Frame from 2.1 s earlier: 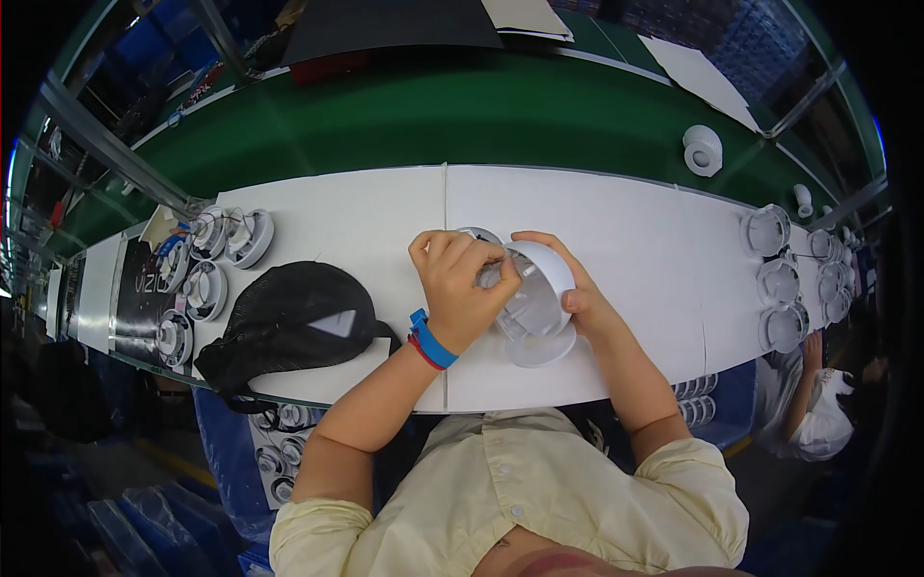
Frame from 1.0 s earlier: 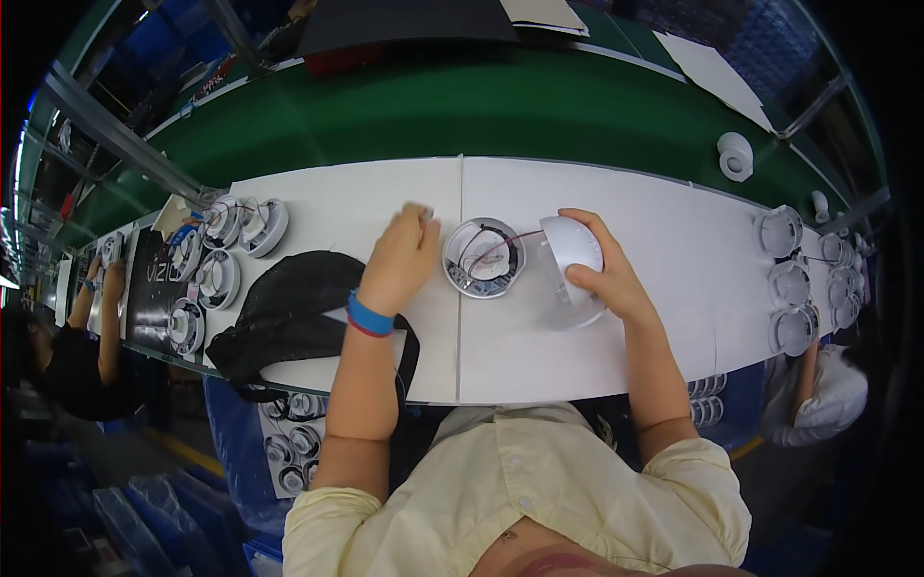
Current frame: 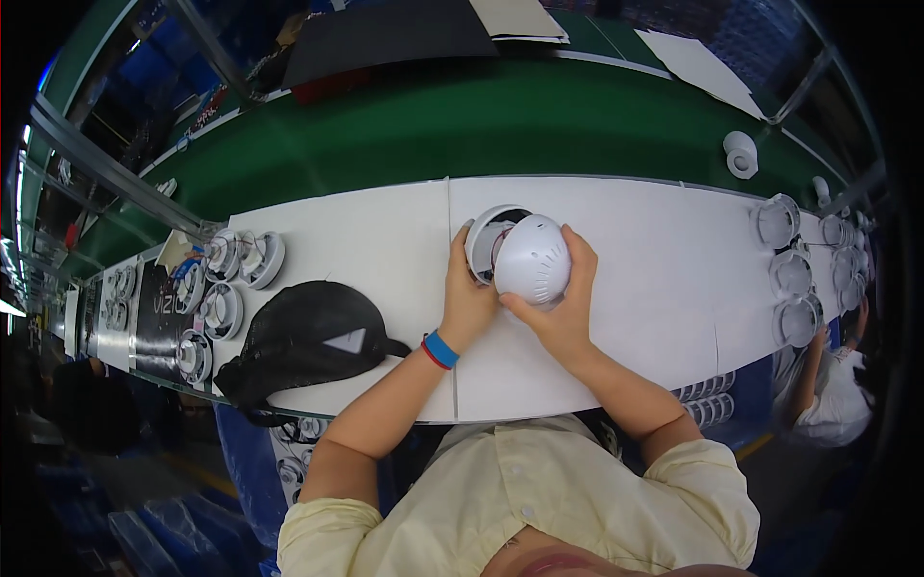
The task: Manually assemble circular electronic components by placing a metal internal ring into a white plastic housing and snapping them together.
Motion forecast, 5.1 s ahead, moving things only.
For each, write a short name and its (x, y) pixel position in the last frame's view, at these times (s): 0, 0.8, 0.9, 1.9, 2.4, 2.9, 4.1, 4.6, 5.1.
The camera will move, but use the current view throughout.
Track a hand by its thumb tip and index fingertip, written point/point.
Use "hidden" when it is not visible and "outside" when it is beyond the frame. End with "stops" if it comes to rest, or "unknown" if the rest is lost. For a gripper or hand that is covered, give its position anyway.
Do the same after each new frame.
white dome housing with clear neck: (533, 261) (489, 271) (496, 263) (699, 137) stops
round white base with wired electronics: (492, 242) (475, 267) (482, 262) hidden hidden hidden hidden hidden hidden
round white base with wired electronics: (261, 258) (261, 258) (261, 258) (261, 258) (273, 253) (442, 192) (434, 285) (435, 287) (419, 310)
left hand: (507, 273)/(477, 223) (443, 239)/(485, 220) (447, 229)/(488, 219) (519, 267)/(513, 262) (497, 258)/(497, 252) (444, 216)/(447, 219) (527, 275)/(538, 249) (505, 261)/(509, 251) (511, 263)/(514, 259)
right hand: (511, 297)/(569, 227) (499, 289)/(523, 229) (511, 262)/(516, 215) (374, 137)/(379, 133) (305, 230)/(308, 232) (491, 171)/(474, 173) (449, 233)/(448, 245) (493, 214)/(480, 211) (741, 202)/(754, 189)

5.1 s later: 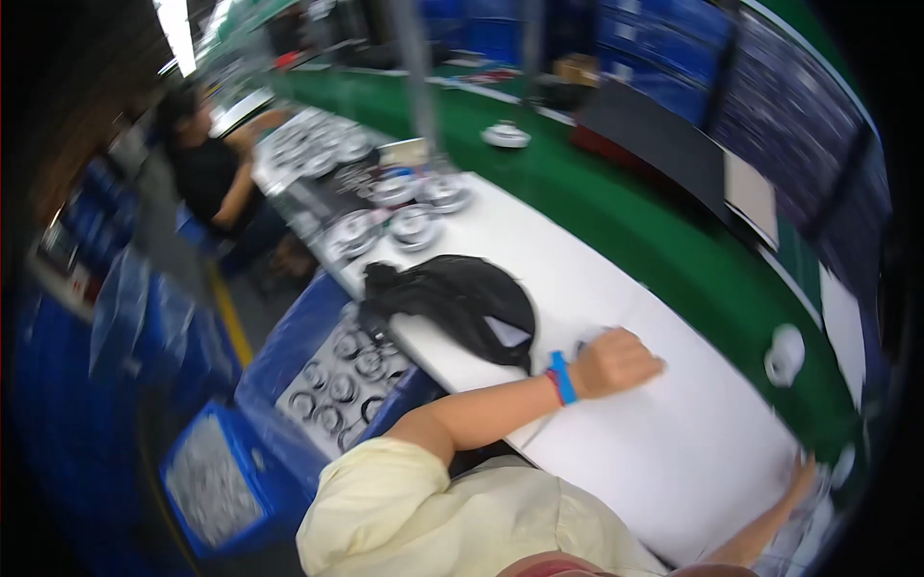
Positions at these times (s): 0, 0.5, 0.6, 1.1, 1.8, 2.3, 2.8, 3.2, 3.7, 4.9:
round white base with wired electronics: (592, 351) (598, 357) (598, 356) (606, 366) (610, 362) (586, 342) (598, 343) (590, 342) (582, 358) (633, 353)
white dome housing with clear neck: (809, 478) (809, 478) (809, 478) (777, 429) (724, 373) (650, 392) (653, 395) (653, 396) (662, 391) (704, 363)
left hand: (649, 368)/(655, 366) (625, 342)/(628, 340) (624, 341)/(625, 339) (640, 342)/(645, 339) (634, 343)/(635, 339) (641, 364)/(643, 358) (638, 365)/(641, 360) (634, 371)/(639, 369) (562, 357)/(562, 329) (620, 373)/(625, 343)
right hand: (797, 451)/(813, 446) (796, 423)/(804, 416) (821, 441)/(828, 436) (785, 432)/(790, 416) (739, 375)/(736, 363) (667, 408)/(655, 357) (664, 410)/(654, 361) (661, 408)/(650, 364) (641, 407)/(671, 365) (626, 390)/(643, 379)

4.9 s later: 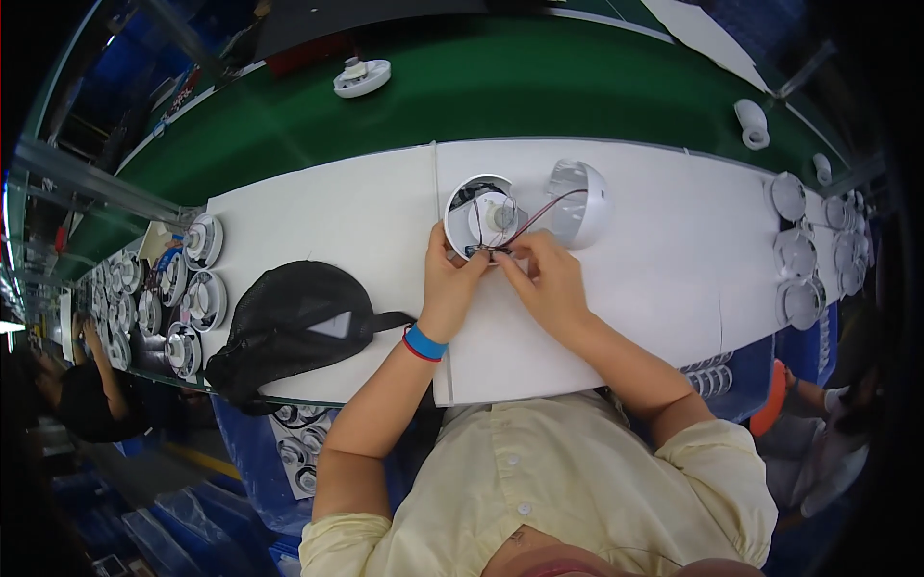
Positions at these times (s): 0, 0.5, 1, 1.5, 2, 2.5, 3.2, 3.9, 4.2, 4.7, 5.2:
round white base with wired electronics: (485, 218) (490, 218) (488, 227) (487, 233) (475, 238) (461, 211) (465, 214) (456, 215) (466, 209) (460, 216) (469, 237)
white dome housing with clear neck: (576, 203) (576, 203) (576, 203) (576, 203) (576, 203) (576, 203) (576, 203) (576, 203) (555, 185) (521, 218) (479, 237)
left hand: (486, 251)/(468, 215) (492, 265)/(465, 198) (498, 297)/(454, 178) (495, 298)/(454, 185) (496, 286)/(453, 184) (441, 215)/(464, 200) (433, 218)/(463, 197) (460, 250)/(444, 202) (469, 245)/(451, 194) (470, 247)/(439, 203) (448, 236)/(457, 189)
right hand: (503, 268)/(512, 243) (510, 282)/(473, 160) (511, 298)/(465, 163) (511, 302)/(460, 171) (505, 303)/(445, 188) (488, 270)/(495, 242) (495, 244)/(500, 237) (547, 273)/(555, 235) (552, 228)/(568, 142) (488, 265)/(551, 176) (483, 272)/(512, 192)

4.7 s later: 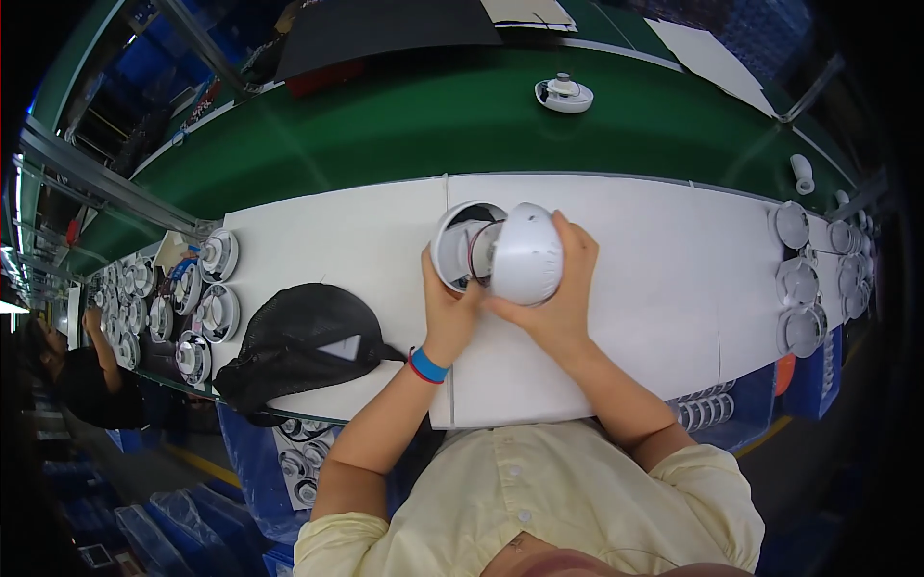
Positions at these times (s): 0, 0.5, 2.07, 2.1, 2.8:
round white base with wired electronics: (471, 247) (477, 269) hidden hidden hidden
white dome housing with clear neck: (525, 255) (485, 271) (455, 111) (460, 106) (497, 104)
round white base with wired electronics: (563, 95) (563, 95) (563, 95) (563, 95) (573, 207)
left hand: (479, 277)/(451, 234) (457, 268)/(468, 221) (417, 244)/(423, 232) (419, 246)/(425, 233) (453, 269)/(437, 221)
right hand: (494, 296)/(557, 212) (489, 302)/(519, 227) (445, 86)/(481, 78) (458, 81)/(490, 75) (539, 207)/(532, 210)

